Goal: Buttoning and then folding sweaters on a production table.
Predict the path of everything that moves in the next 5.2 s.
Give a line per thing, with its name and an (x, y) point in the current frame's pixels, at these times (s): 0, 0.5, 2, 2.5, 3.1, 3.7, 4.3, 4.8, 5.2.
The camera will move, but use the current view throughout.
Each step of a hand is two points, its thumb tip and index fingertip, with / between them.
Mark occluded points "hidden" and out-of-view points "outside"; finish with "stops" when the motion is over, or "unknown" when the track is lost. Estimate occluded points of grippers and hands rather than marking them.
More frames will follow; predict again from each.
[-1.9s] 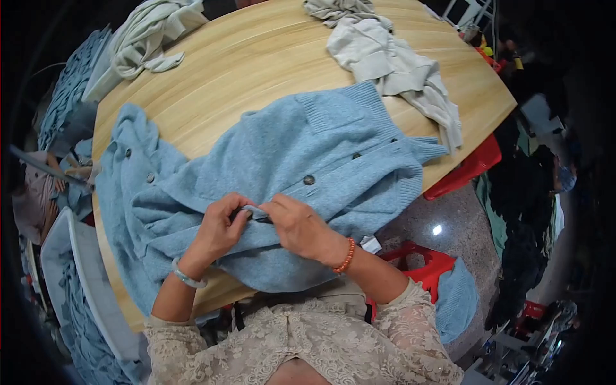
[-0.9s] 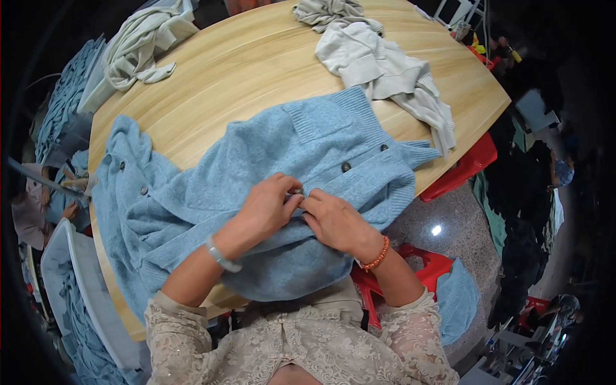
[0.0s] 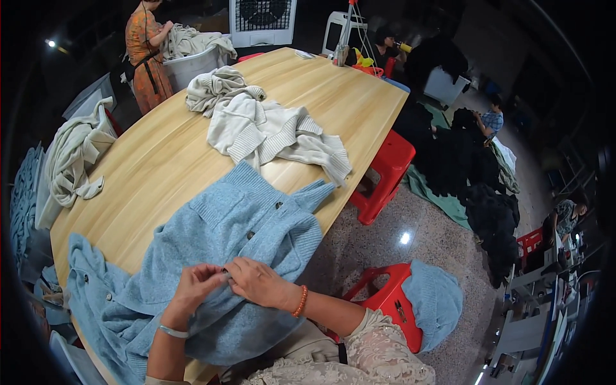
light blue buttoned cardigan: (236, 258) (231, 264) (222, 266) (225, 253) (229, 254) (229, 253) (230, 254) (233, 258) (228, 267)
left hand: (223, 275)/(224, 273) (213, 288)/(215, 283) (246, 261)/(244, 254) (244, 255)/(242, 255) (242, 270)/(244, 260) (240, 269)/(241, 263) (237, 272)/(238, 265) (236, 277)/(238, 274) (237, 269)/(229, 265)
right hand: (234, 281)/(229, 265) (237, 283)/(228, 280) (273, 269)/(265, 266) (253, 268)/(251, 263) (248, 268)/(249, 258) (252, 269)/(249, 264) (255, 268)/(247, 263) (254, 269)/(248, 267) (286, 249)/(288, 243)

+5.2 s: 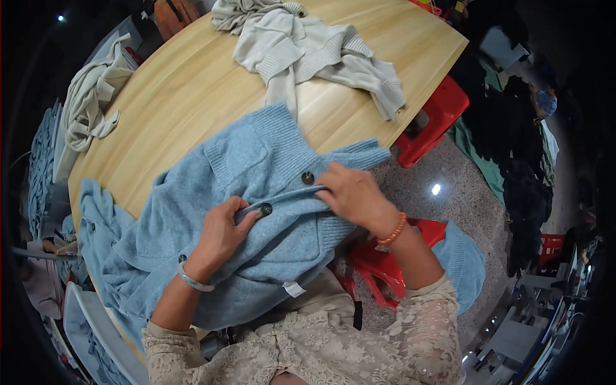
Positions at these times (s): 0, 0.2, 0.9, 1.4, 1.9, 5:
light blue buttoned cardigan: (245, 212) (245, 210) (252, 193) (250, 196) (247, 209) (114, 285)
left hand: (256, 214)/(247, 207) (290, 201)/(285, 187) (308, 181)/(307, 176) (313, 192)/(315, 187) (303, 190)/(304, 186) outside
right hand: (317, 194)/(321, 187) (332, 194)/(330, 187) (319, 192)/(318, 184) (318, 198)/(320, 179) (327, 198)/(318, 190) (136, 271)/(131, 263)

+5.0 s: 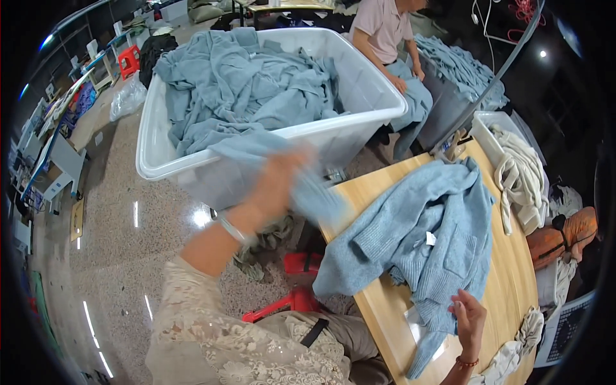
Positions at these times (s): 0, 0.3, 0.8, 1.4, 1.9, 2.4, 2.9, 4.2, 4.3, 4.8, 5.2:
light blue buttoned cardigan: (265, 154) (290, 200) (337, 242) (421, 269) (506, 341) (458, 349) (463, 362) (462, 343) (460, 342) (457, 335) (458, 330)
left hand: (294, 170)/(292, 164) outside (300, 254)/(309, 253) (394, 171)/(412, 171) (501, 318)/(513, 310) (463, 347)/(480, 336) (512, 318)/(517, 316) (462, 267)/(474, 261) (455, 288)/(466, 285) (426, 346)/(432, 344) (433, 337)/(435, 333)
right hand: (456, 303)/(457, 290) (386, 311)/(376, 296) (436, 369)/(449, 352) (501, 384)/(513, 382) outside (426, 359)/(448, 350) (457, 354)/(464, 347) (418, 374)/(430, 367) (420, 376)/(432, 369) (436, 365)/(452, 357) (425, 375)/(433, 372)

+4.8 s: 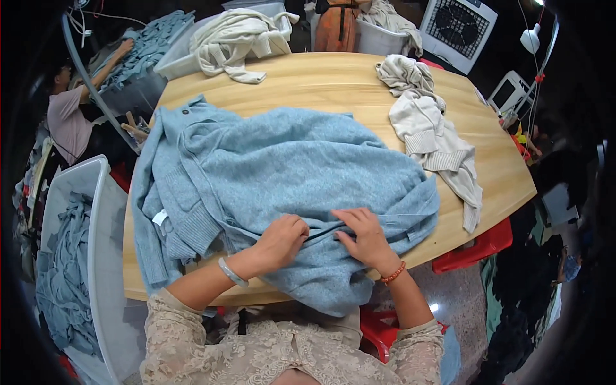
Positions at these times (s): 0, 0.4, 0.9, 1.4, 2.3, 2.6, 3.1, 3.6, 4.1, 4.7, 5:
light blue buttoned cardigan: (308, 197) (299, 195) (283, 203) (272, 197) (295, 202) (298, 195) (300, 215) (290, 211) (284, 209) (291, 209) (293, 209)
left hand: (303, 239)/(303, 232) (268, 246)/(267, 241) (172, 244)/(168, 242) (190, 150)/(188, 136) (206, 194)/(221, 180) (180, 173)/(184, 170) (208, 243)/(209, 225) (232, 239)/(233, 221) (228, 236)/(229, 229) (269, 204)/(266, 198) (277, 207)/(274, 208)
right hand: (338, 233)/(335, 212) (358, 239)/(360, 227) (408, 213)/(409, 203) (340, 116)/(341, 104) (367, 167)/(356, 153) (394, 137)/(384, 131) (387, 199)/(394, 195) (415, 174)/(416, 173) (275, 224)/(273, 219) (280, 222)/(281, 219) (281, 220)/(280, 213)

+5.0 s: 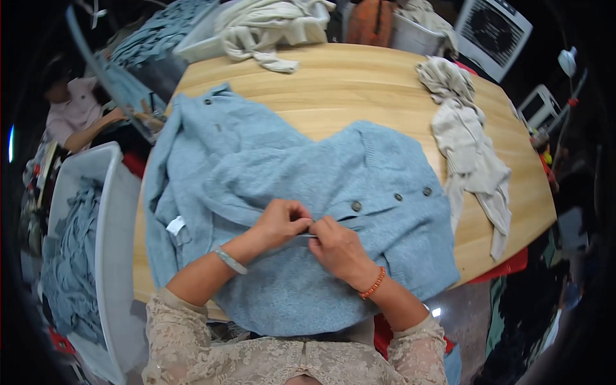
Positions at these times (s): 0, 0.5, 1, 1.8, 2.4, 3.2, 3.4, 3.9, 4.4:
light blue buttoned cardigan: (327, 226) (320, 224) (318, 225) (316, 230) (312, 229) (308, 235) (315, 228) (331, 226) (321, 220)
left hand: (309, 222)/(306, 222) (316, 223)/(313, 223) (315, 222)/(315, 224) (300, 227)/(301, 225) (305, 222)/(303, 223) (313, 222)/(312, 220) (302, 226)/(297, 223) (347, 214)/(348, 208) (363, 215)/(360, 217)
right hand: (314, 238)/(315, 231) (320, 239)/(317, 230) (320, 240)/(317, 217) (323, 239)/(312, 222) (328, 230)/(316, 223) (323, 231)/(323, 231) (326, 232)/(331, 226) (358, 234)/(359, 230) (367, 230)/(365, 218)

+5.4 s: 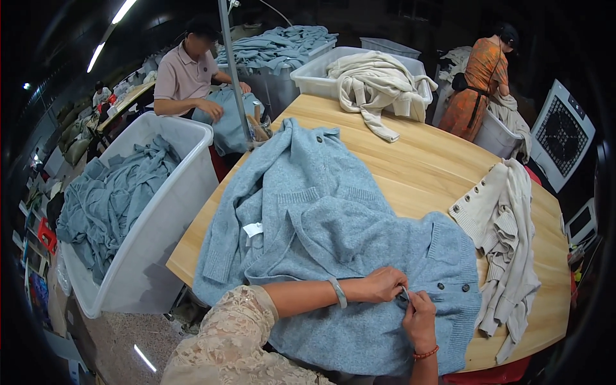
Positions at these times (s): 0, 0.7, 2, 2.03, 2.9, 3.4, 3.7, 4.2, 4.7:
light blue buttoned cardigan: (375, 289) (394, 293) (384, 277) (384, 277) (379, 289) (376, 290) (392, 288) (396, 292) (393, 287)
left hand: (398, 289)/(402, 288) (423, 295)/(425, 287) (436, 309)/(433, 305) (435, 309)/(433, 306) (427, 300)/(429, 297) (425, 306)/(425, 302) (429, 296)/(431, 289) (444, 303)/(451, 296) (450, 302)/(449, 298)
right hand: (412, 303)/(409, 294) (431, 309)/(434, 308) (438, 313)/(443, 304) (438, 313)/(443, 304) (439, 312)/(437, 305) (431, 316)/(436, 313) (454, 323)/(455, 322) (455, 328)/(457, 324) (453, 320)/(456, 315)

